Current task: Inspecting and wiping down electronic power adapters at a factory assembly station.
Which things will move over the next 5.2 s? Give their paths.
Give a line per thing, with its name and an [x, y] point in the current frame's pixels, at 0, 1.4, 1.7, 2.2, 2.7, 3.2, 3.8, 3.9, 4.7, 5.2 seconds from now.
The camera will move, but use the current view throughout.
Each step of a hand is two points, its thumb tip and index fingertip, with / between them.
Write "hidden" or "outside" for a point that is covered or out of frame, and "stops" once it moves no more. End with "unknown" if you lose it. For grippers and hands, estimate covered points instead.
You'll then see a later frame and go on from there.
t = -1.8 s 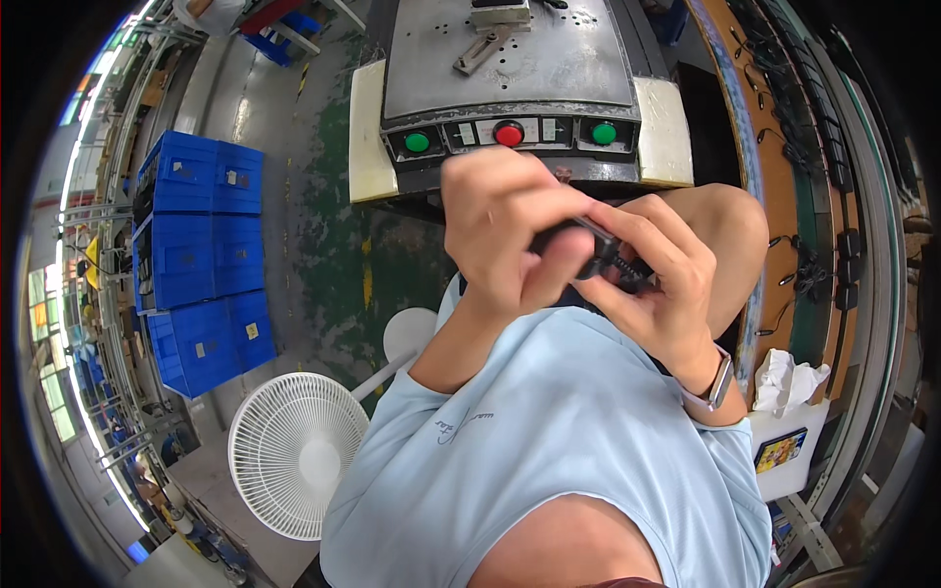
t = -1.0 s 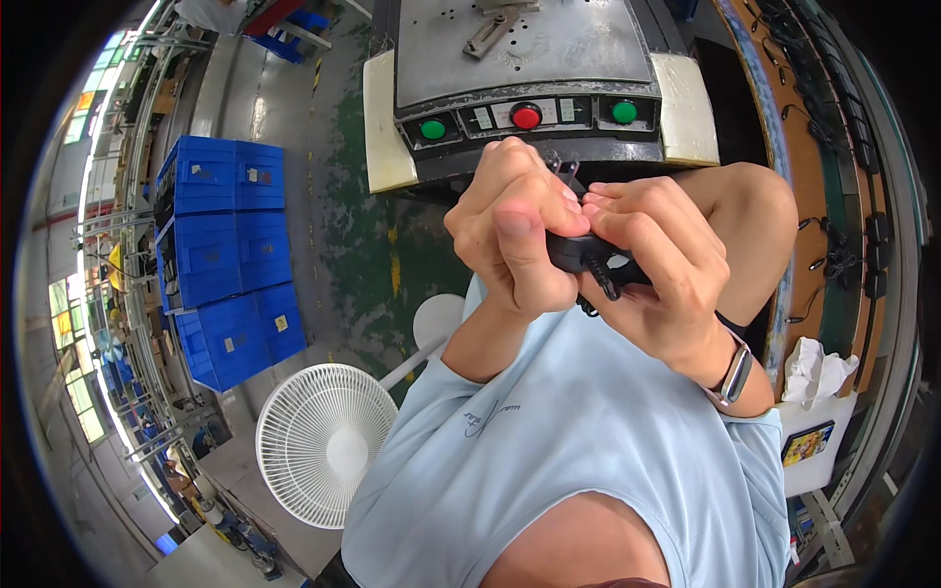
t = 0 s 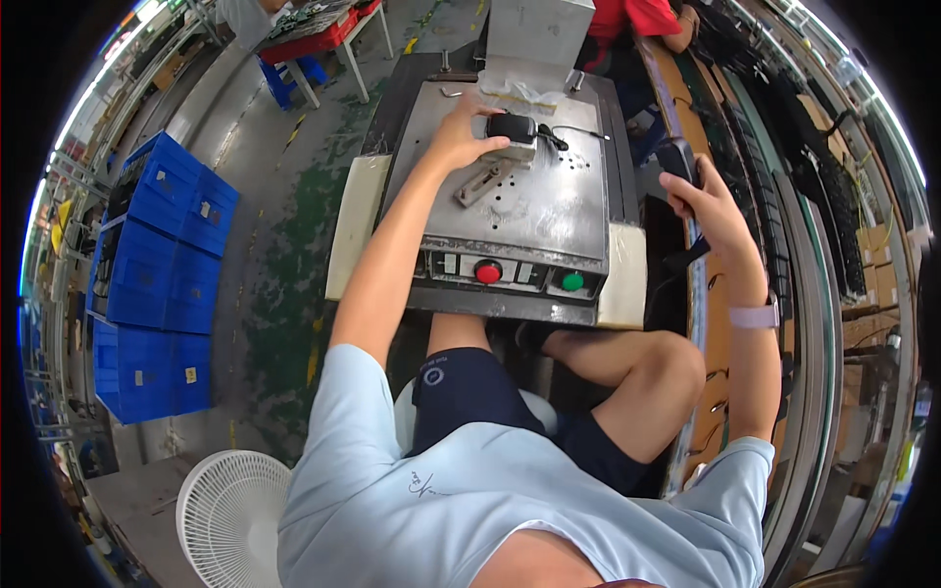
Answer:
black power adapter with cord: [676, 165] hidden hidden [522, 126] [509, 124] [407, 284] [478, 254] [553, 266] hidden hidden
black power adapter with cord: [510, 128] [715, 265] [836, 423] hidden hidden hidden hidden hidden hidden hidden
black power adapter with cord: hidden hidden [768, 407] [804, 410] [891, 269] [509, 125] [523, 138] [523, 138] [523, 138] [500, 128]
black power adapter with cord: hidden hidden [772, 383] hidden hidden hidden hidden hidden [773, 355] [822, 237]
left hand: [497, 131]/[474, 95] [543, 333]/[535, 257] [530, 377]/[547, 353] [504, 336]/[516, 321] [495, 129]/[480, 92] [389, 279]/[401, 239] [502, 257]/[487, 212] [534, 265]/[524, 204] [488, 310]/[498, 286] [496, 137]/[481, 95]
right hand: [663, 181]/[661, 172] [689, 285]/[692, 268] [831, 406]/[835, 415] [785, 407]/[817, 395] [872, 271]/[886, 246] [518, 140]/[513, 105] [530, 311]/[513, 242] [532, 311]/[513, 275] [759, 376]/[779, 371] [810, 271]/[831, 222]

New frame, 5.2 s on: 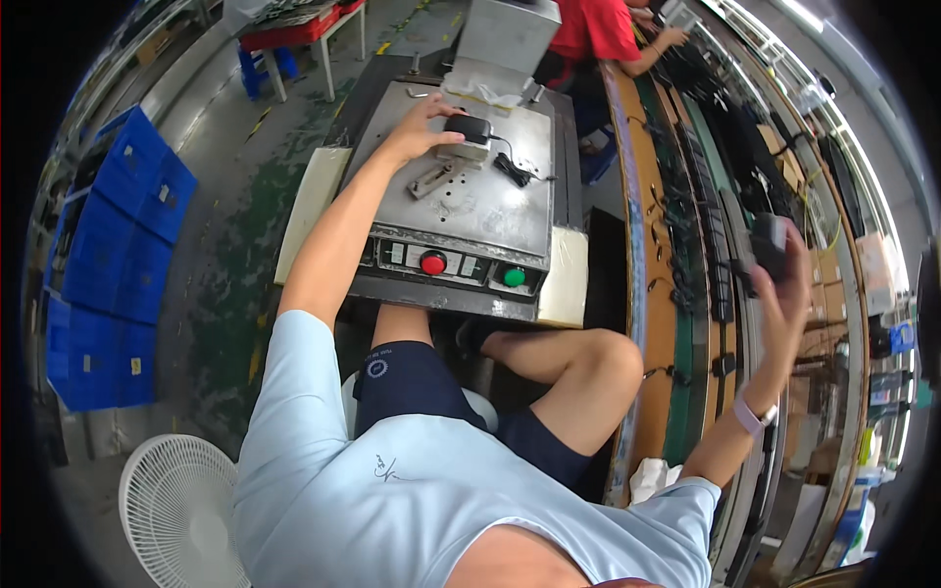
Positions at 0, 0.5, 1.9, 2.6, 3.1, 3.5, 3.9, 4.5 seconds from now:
black power adapter with cord: [468, 129] [441, 135] hidden hidden hidden hidden hidden hidden
black power adapter with cord: [769, 244] [536, 125] hidden [472, 124] [378, 268] [354, 255] [611, 213] hidden
black power adapter with cord: [725, 363] [725, 363] [725, 363] [725, 199] [473, 126] [479, 128] hidden hidden
left hand: [462, 138]/[453, 99] [430, 147]/[431, 97] [454, 344]/[469, 327] [466, 130]/[463, 97] [373, 249]/[368, 218] [383, 262]/[365, 237] [433, 237]/[454, 199] [437, 305]/[446, 301]
right hand: [755, 271]/[777, 227] [523, 135]/[528, 110] [759, 377]/[773, 389] [716, 224]/[722, 188] [480, 144]/[474, 112] [526, 284]/[510, 215] [622, 258]/[633, 242] [722, 313]/[736, 328]

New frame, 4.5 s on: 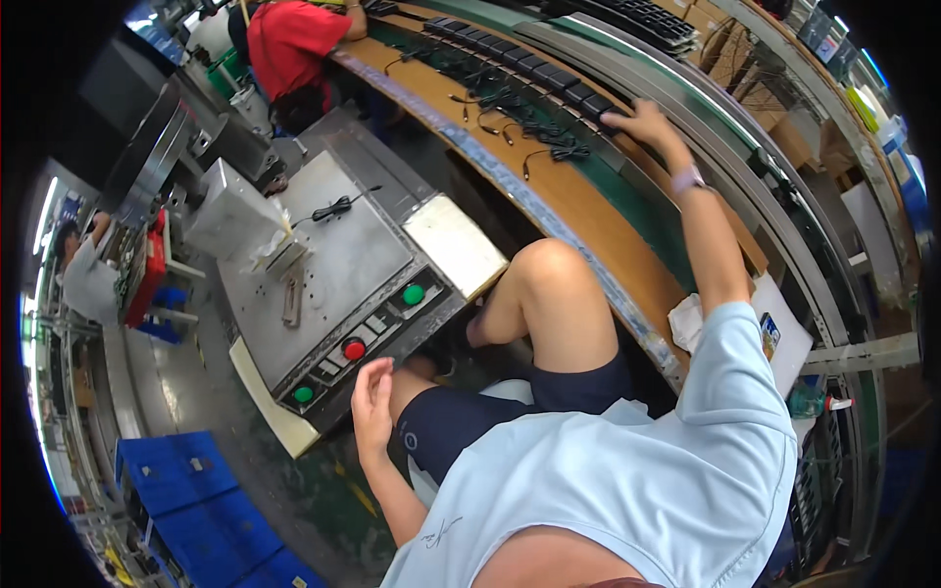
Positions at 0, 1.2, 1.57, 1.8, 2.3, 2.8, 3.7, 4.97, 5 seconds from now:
black power adapter with cord: hidden [309, 420] [301, 395] [346, 295] [731, 139] hidden hidden hidden hidden
black power adapter with cord: [610, 121] [257, 259] [269, 250] [269, 250] [269, 250] [269, 250] [324, 421] hidden hidden
black power adapter with cord: hidden hidden hidden hidden [600, 108] [642, 66] [279, 236] hidden hidden
left hand: [384, 377]/[389, 365] [318, 405]/[297, 393] [319, 382]/[303, 370] [339, 334]/[319, 293] [428, 400]/[424, 382] [316, 332]/[305, 316] [327, 410]/[311, 398] [428, 387]/[430, 369] [431, 381]/[432, 363]
right hand: [613, 122]/[641, 117] [294, 254]/[259, 242] [418, 313]/[346, 277] [373, 302]/[365, 290] [717, 122]/[736, 124] [615, 85]/[622, 57] [289, 249]/[260, 243] [585, 80]/[609, 79] [563, 81]/[590, 79]

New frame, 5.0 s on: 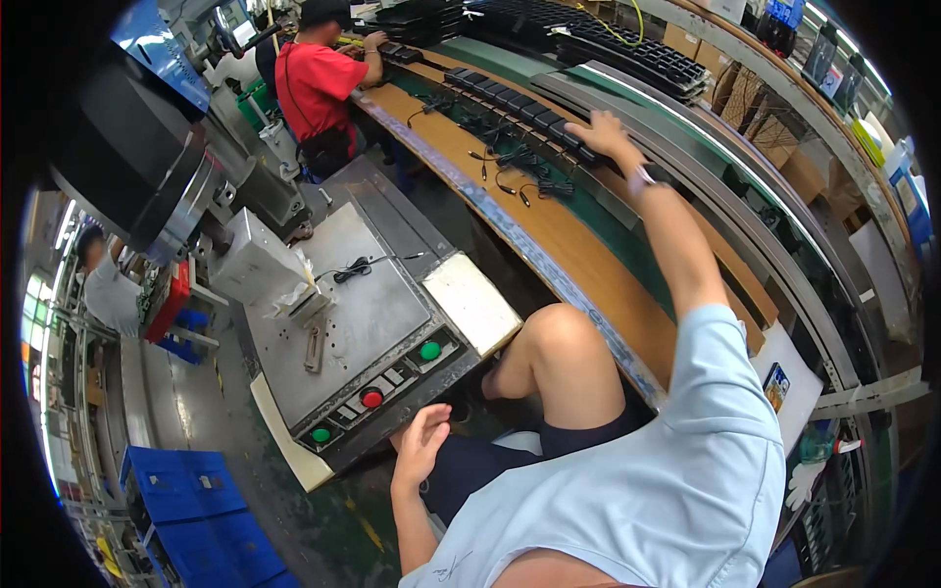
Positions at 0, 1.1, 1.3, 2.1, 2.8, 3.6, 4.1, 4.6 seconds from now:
black power adapter with cord: [591, 153] [481, 395] [432, 399] [434, 403] [425, 441] [405, 459] [404, 438] [417, 435]
left hand: [444, 429]/[446, 413] [448, 403]/[420, 316] [445, 442]/[404, 375] [453, 447]/[404, 404] [444, 468]/[397, 441] [448, 479]/[399, 439] [443, 467]/[356, 419] [462, 462]/[359, 412]
right hand: [577, 133]/[604, 130] [481, 402]/[442, 354] [454, 432]/[413, 379] [457, 431]/[422, 376] [448, 454]/[431, 420] [447, 461]/[442, 438] [446, 454]/[449, 445] [452, 458]/[457, 449]

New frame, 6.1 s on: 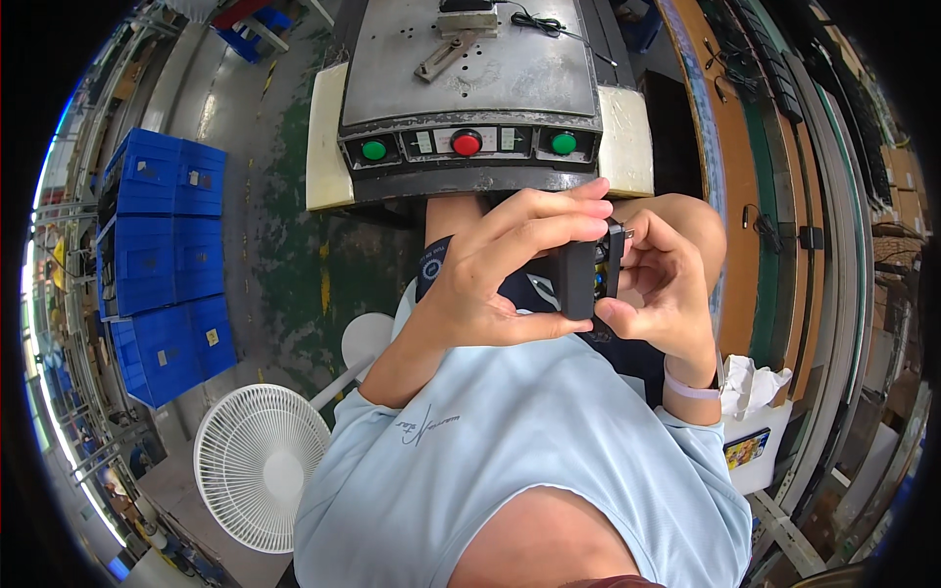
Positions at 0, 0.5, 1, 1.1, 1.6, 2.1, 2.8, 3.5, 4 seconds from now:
black power adapter with cord: [585, 270] [585, 282] [590, 288] [590, 287] [580, 281] [569, 271] [561, 268] [553, 274] [551, 280]
left hand: [585, 321]/[607, 233] [584, 325]/[609, 248] [584, 336]/[608, 253] [584, 336]/[608, 252] [587, 327]/[610, 232] [592, 324]/[587, 212] [575, 309]/[576, 233] [553, 300]/[568, 239] [568, 320]/[571, 242]
right hand: [600, 311]/[620, 258] [600, 322]/[624, 262] [601, 331]/[620, 265] [598, 328]/[619, 264] [590, 335]/[616, 266] [573, 334]/[589, 256] [564, 322]/[594, 248] [595, 301]/[605, 281] [602, 295]/[611, 289]

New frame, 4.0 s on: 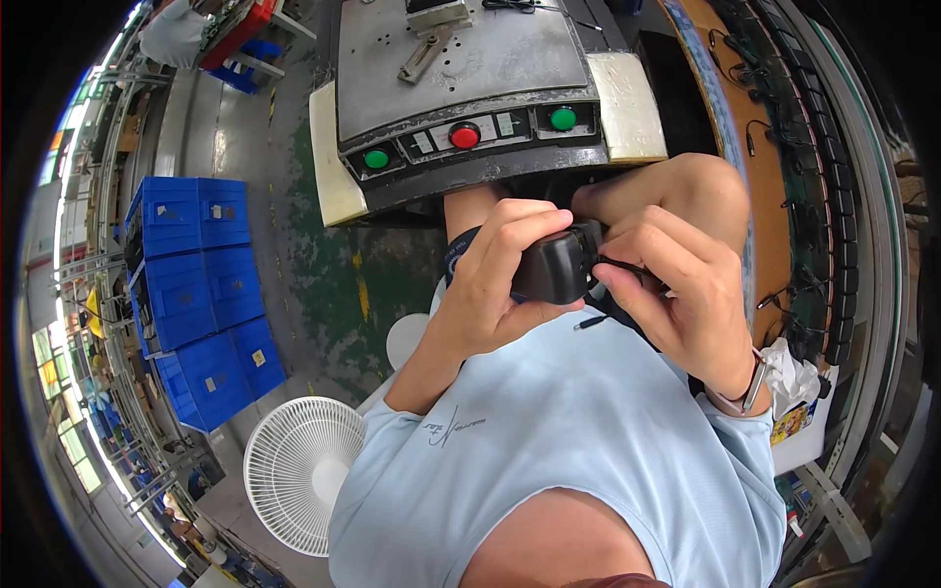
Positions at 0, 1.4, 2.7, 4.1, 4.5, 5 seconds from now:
black power adapter with cord: [432, 3] [432, 3] [432, 3] [368, 98] [390, 175] [374, 170]
black power adapter with cord: [556, 265] [544, 268] [538, 233] outside [433, 3] outside
left hand: [583, 303]/[571, 222] [578, 297]/[575, 224] [575, 266]/[542, 186] [352, 109]/[364, 59] [418, 169]/[402, 155] [409, 167]/[387, 152]
right hand: [611, 274]/[619, 266] [596, 304]/[614, 282] [581, 222]/[561, 215] outside [460, 11]/outside [583, 131]/[516, 64]

